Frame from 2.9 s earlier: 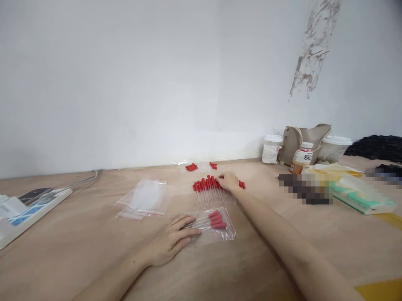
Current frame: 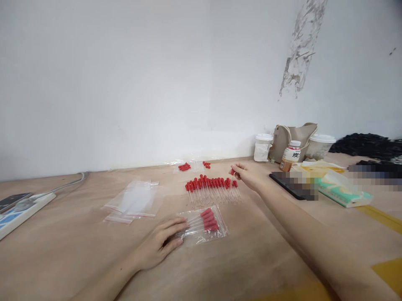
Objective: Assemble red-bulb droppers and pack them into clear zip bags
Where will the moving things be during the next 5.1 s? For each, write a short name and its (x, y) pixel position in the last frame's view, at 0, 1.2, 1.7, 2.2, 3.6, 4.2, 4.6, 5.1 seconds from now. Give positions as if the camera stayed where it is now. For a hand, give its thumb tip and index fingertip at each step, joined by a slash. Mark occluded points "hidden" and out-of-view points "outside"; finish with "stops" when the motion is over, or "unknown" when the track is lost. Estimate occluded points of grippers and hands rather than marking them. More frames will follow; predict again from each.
clear zip bag of droppers: (202, 225) (229, 196) (253, 191) stops
clear zip bag: hidden (140, 208) (144, 212) (169, 226) (198, 229) (199, 229) stops
red-bulb dropper: (234, 174) (262, 206) (263, 199) hidden (230, 211) (230, 210) (221, 213) (208, 224)
left hand: (181, 238)/(190, 224) (157, 209)/(156, 202) (157, 217)/(159, 213) (168, 223)/(176, 217) (190, 241)/(198, 225) (190, 242)/(197, 225) (192, 242)/(197, 221) (195, 241)/(199, 221)
right hand: (232, 166)/(232, 172) (245, 182)/(246, 186) (258, 183)/(258, 183) unknown

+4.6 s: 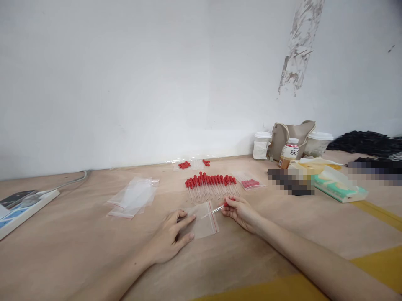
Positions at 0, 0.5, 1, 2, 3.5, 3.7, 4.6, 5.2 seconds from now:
red-bulb dropper: (219, 208) (205, 218) (203, 220) (203, 226) stops
red-bulb dropper: hidden hidden hidden hidden (235, 185) (234, 183) (234, 199) (215, 211)
left hand: (191, 235)/(197, 216) (195, 234)/(199, 215) (188, 229)/(194, 212) (191, 234)/(200, 223) (186, 231)/(194, 221) (180, 237)/(188, 225) (182, 237)/(191, 226) (182, 237)/(190, 218)
right hand: (225, 199)/(228, 202) (213, 217)/(214, 213) (213, 215)/(217, 209) (211, 226)/(209, 222) (223, 199)/(223, 202) (230, 178)/(232, 178) (237, 182)/(238, 181) (223, 209)/(225, 207)

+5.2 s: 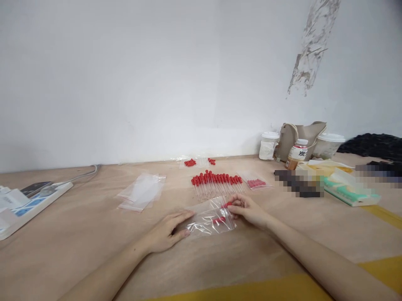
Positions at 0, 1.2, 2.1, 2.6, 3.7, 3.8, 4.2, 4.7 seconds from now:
red-bulb dropper: (222, 207) (211, 220) stops
red-bulb dropper: hidden (230, 182) (236, 202) (219, 214) (209, 212) stops
left hand: (189, 231)/(197, 213) (189, 231)/(199, 222) (189, 230)/(199, 223) (188, 230)/(198, 215) (188, 230)/(199, 221) stops
right hand: (229, 206)/(231, 204) (226, 176)/(226, 178) (242, 191)/(246, 191) (227, 214)/(227, 207) (231, 180)/(232, 179) (227, 176)/(229, 175) (224, 176)/(224, 177) (238, 171)/(239, 168)

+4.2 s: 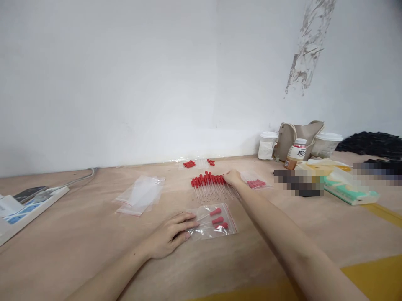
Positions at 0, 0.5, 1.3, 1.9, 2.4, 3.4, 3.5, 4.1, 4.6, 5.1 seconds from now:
red-bulb dropper: (227, 183) (238, 184) (240, 200) (230, 204) (212, 214) hidden hidden hidden hidden hidden
red-bulb dropper: hidden hidden hidden hidden hidden (230, 185) (230, 185) (229, 185) (238, 191) (231, 201)
right hand: (224, 177)/(224, 178) (238, 172)/(239, 169) (244, 187)/(245, 185) (238, 196)/(241, 195) (226, 212)/(223, 212) (232, 181)/(228, 180) (231, 180)/(228, 178) (227, 181)/(227, 182) (241, 175)/(239, 180) (239, 191)/(241, 194)

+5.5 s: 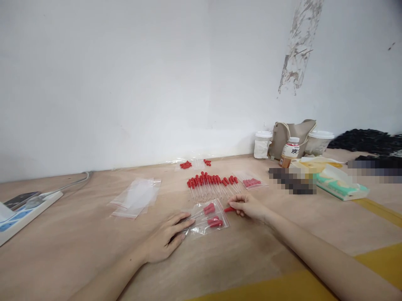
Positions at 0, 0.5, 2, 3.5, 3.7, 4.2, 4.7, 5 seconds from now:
clear zip bag: (204, 217) (204, 217) (202, 229) (168, 196) stops
clear zip bag: hidden hidden (140, 193) (138, 194) (131, 182) (199, 241) (205, 230) (207, 230)
left hand: (183, 234)/(195, 221) (183, 234)/(195, 221) (191, 247)/(202, 232) (132, 196)/(133, 199) (133, 187)/(133, 185) (183, 217)/(188, 206) (197, 238)/(209, 228) (197, 250)/(204, 225)
right hand: (228, 204)/(230, 204) (230, 212)/(230, 210) (218, 222)/(216, 207) (233, 202)/(231, 205) (233, 201)/(231, 203) (240, 183)/(240, 180) unknown

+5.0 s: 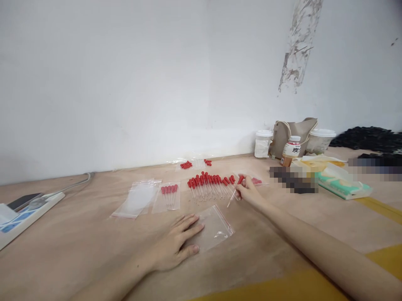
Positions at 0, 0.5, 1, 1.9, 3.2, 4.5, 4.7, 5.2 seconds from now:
clear zip bag: (207, 231) (207, 231) (209, 229) (211, 226) (213, 224) stops
red-bulb dropper: (236, 191) (234, 201) (222, 214) (212, 228) stops
red-bulb dropper: hidden hidden (235, 185) (235, 185) (242, 195) (213, 222) stops
left hand: (198, 251)/(205, 225) (197, 249)/(205, 227) (196, 246)/(202, 220) (195, 237)/(203, 222) (193, 238)/(202, 227) stops
right hand: (236, 185)/(237, 176) (232, 197)/(236, 188) (227, 215)/(227, 211) (222, 224)/(219, 224) (239, 188)/(243, 180) (235, 193)/(235, 194) (234, 183)/(233, 184) (230, 178)/(231, 180)

